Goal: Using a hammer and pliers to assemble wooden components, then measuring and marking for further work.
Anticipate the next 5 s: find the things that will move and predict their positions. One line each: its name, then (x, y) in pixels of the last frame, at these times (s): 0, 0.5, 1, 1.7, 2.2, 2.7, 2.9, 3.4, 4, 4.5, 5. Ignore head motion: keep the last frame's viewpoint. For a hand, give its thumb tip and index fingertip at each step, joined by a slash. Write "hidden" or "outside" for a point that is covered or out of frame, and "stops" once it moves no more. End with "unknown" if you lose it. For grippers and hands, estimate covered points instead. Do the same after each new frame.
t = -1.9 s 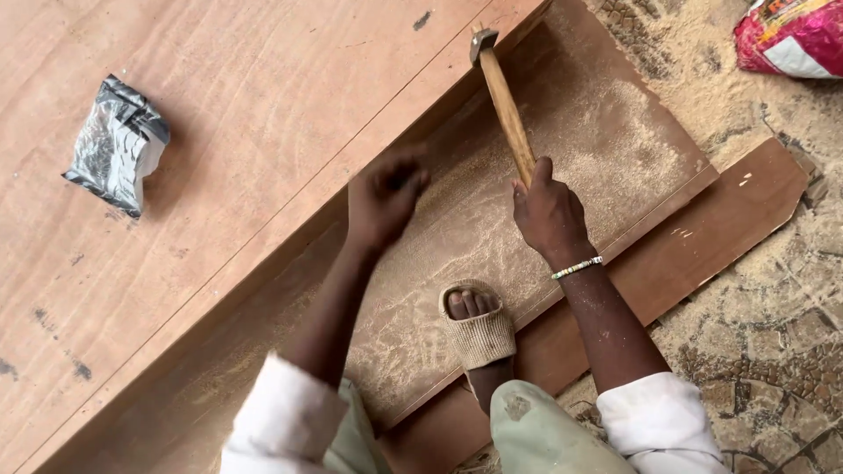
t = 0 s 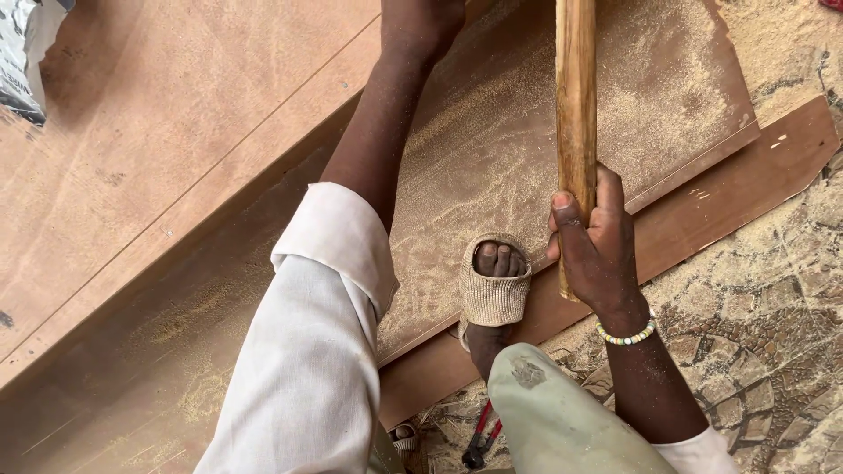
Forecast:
wooden-handled hammer: (576, 92) (562, 60) (545, 82) (530, 91) (560, 73) (701, 7) (538, 96) (541, 100) (588, 58) (562, 96) (556, 210)
right hand: (558, 193)/(570, 170) (543, 164)/(572, 126) (544, 169)/(568, 147) (545, 177)/(578, 147) (558, 178)/(581, 155) (599, 153)/(625, 132) (554, 169)/(582, 154) (545, 183)/(571, 163) (598, 171)/(629, 160) (563, 179)/(586, 167) (552, 257)/(558, 255)

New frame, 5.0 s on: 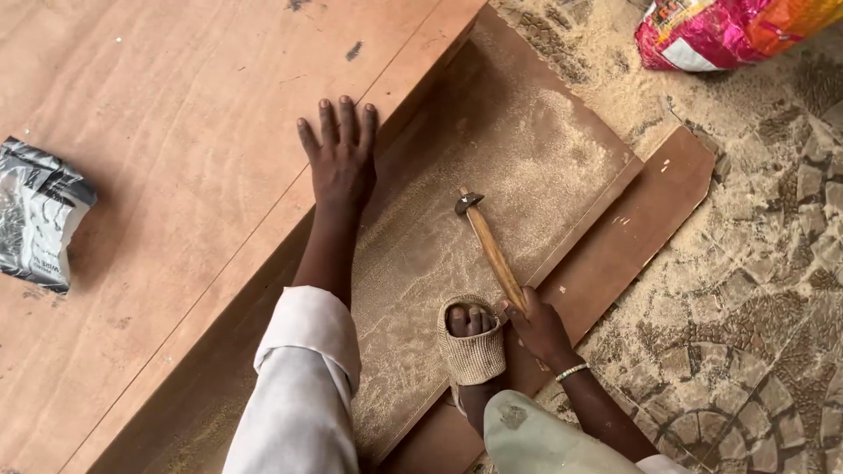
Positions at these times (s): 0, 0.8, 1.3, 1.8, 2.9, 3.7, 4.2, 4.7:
wooden-handled hammer: (498, 263) (534, 242) (550, 179) (564, 155) (567, 176) (669, 226) (690, 4) (575, 46)
right hand: (505, 304)/(513, 302) (538, 272)/(538, 273) (542, 178)/(571, 136) (557, 159)/(581, 115) (573, 168)/(576, 157) (631, 214)/(615, 210) (746, 62)/(707, 64) (615, 95)/(616, 93)

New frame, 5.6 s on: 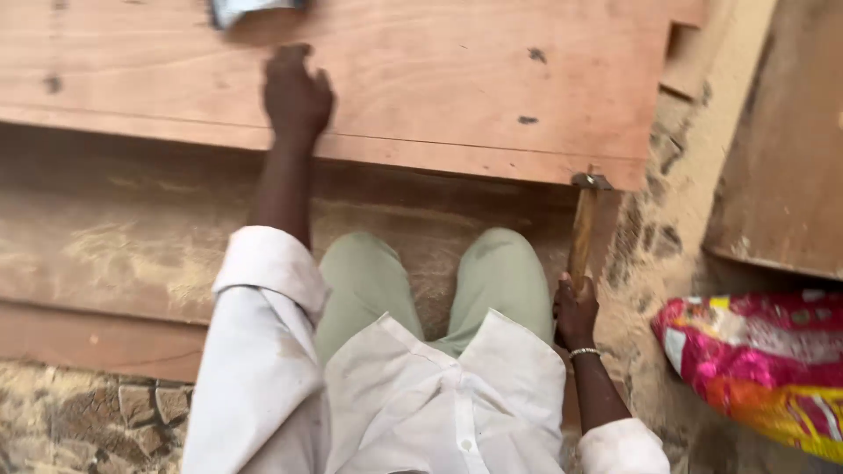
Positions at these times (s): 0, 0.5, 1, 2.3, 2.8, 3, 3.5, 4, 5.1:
wooden-handled hammer: (581, 244) (540, 345) (576, 334) stops
left hand: (317, 76)/(304, 52) (523, 208)/(533, 184) (514, 202)/(532, 179) (478, 334)/(478, 316) (426, 444)/(472, 440) (401, 437)/(444, 389) (611, 230)/(607, 197) (652, 175)/(644, 165) (645, 198)/(643, 176)
right hand: (562, 278)/(563, 291) (533, 370)/(537, 367) (576, 210)/(578, 206) (513, 291)/(511, 251) outside outside/(469, 420) (606, 241)/(619, 228) (610, 259)/(605, 260) (620, 260)/(620, 268)

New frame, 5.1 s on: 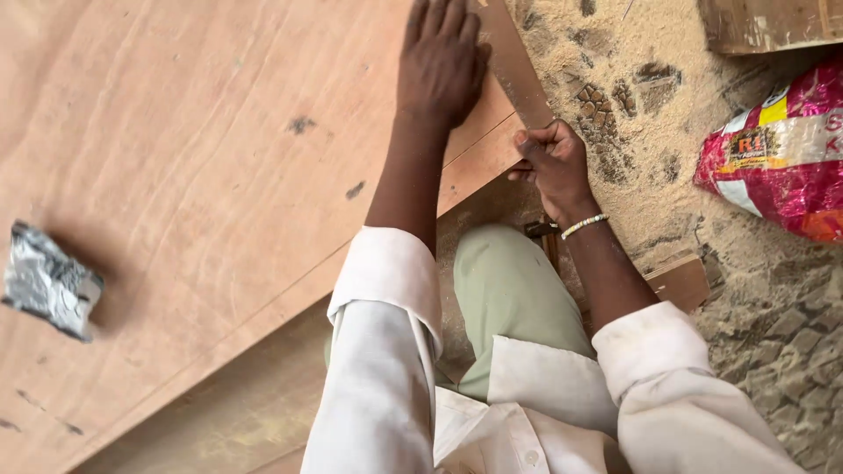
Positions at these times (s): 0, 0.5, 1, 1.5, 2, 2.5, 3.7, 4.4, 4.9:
wooden-handled hammer: (552, 255) (549, 222) (548, 198) (604, 229) (664, 192) (666, 199) hidden hidden hidden
black and white plastic packet of nails: (51, 280) (51, 280) (51, 280) (51, 280) (51, 280) (51, 280) (51, 280) (123, 323) (52, 259)
blue tape measure: hidden hidden hidden hidden hidden hidden hidden (10, 358) outside
left hand: (488, 47)/(470, 16) (361, 465)/(348, 455) (388, 453)/(374, 434) (403, 457)/(402, 446) (395, 457)/(402, 443) (405, 459)/(431, 445) (160, 426)/(158, 433) outside outside
right hand: (522, 133)/(532, 136) (540, 186)/(547, 178) (560, 219)/(560, 215) (590, 243)/(584, 238) (652, 232)/(673, 228) (627, 198)/(638, 182) (244, 453)/outside (171, 353)/(105, 343) (109, 277)/(63, 267)

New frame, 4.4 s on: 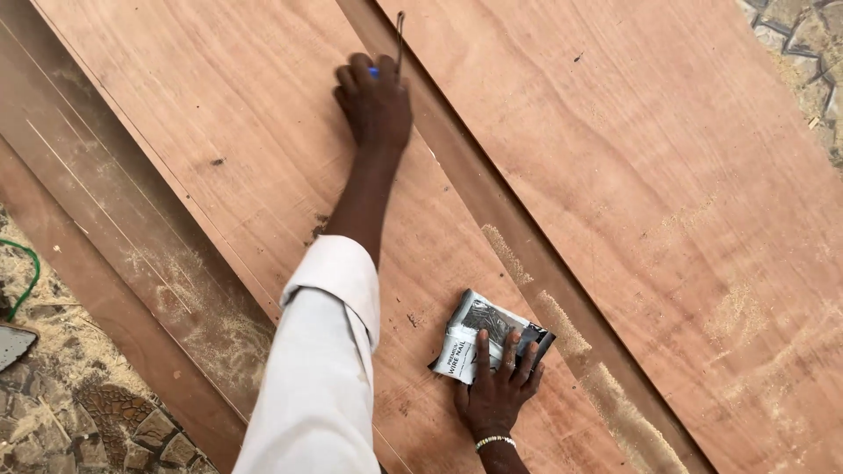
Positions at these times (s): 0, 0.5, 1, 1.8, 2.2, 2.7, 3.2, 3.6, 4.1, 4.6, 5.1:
black and white plastic packet of nails: (491, 340) (523, 278) (504, 260) (631, 215) stops
blue tape measure: (374, 75) (554, 135) (532, 136) (532, 136) (532, 136) (532, 136) (532, 136) (532, 136) (532, 136) (532, 136) (588, 168)
left hand: (406, 84)/(393, 69) (567, 138)/(551, 101) (294, 259)/(294, 275) (277, 256)/(273, 268) (307, 235)/(301, 245) (415, 406)/(415, 380) (399, 410)/(394, 377) outside outside (386, 244)/(356, 198) (397, 203)/(371, 161)
right hand: (458, 368)/(484, 333) (498, 292)/(509, 256) (492, 286)/(496, 252) (467, 298)/(503, 262) (444, 418)/(474, 373) outside outside outside outside (576, 269)/(592, 252) (567, 178)/(596, 158)

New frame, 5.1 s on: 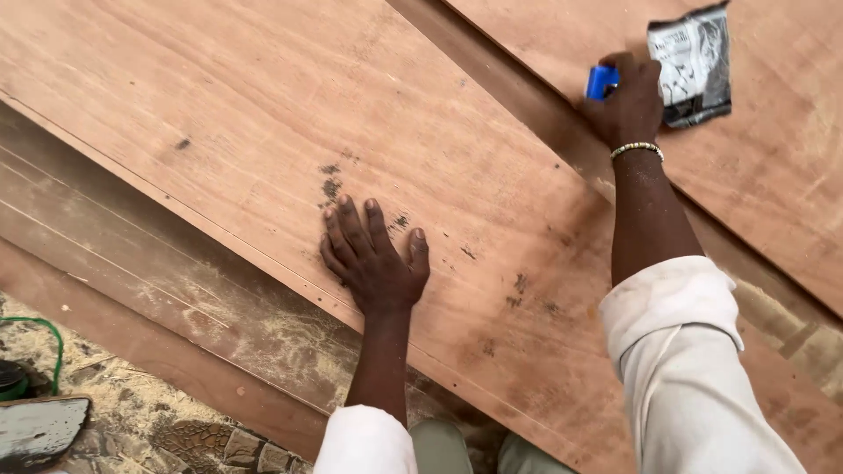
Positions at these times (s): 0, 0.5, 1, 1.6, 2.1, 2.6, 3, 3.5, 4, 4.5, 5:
blue tape measure: (603, 83) outside outside outside outside outside outside outside outside outside outside
left hand: (415, 228)/(368, 199) (536, 472)/(518, 408) outside outside outside outside outside outside outside outside outside
right hand: (583, 105)/(608, 67) outside outside outside outside outside unknown

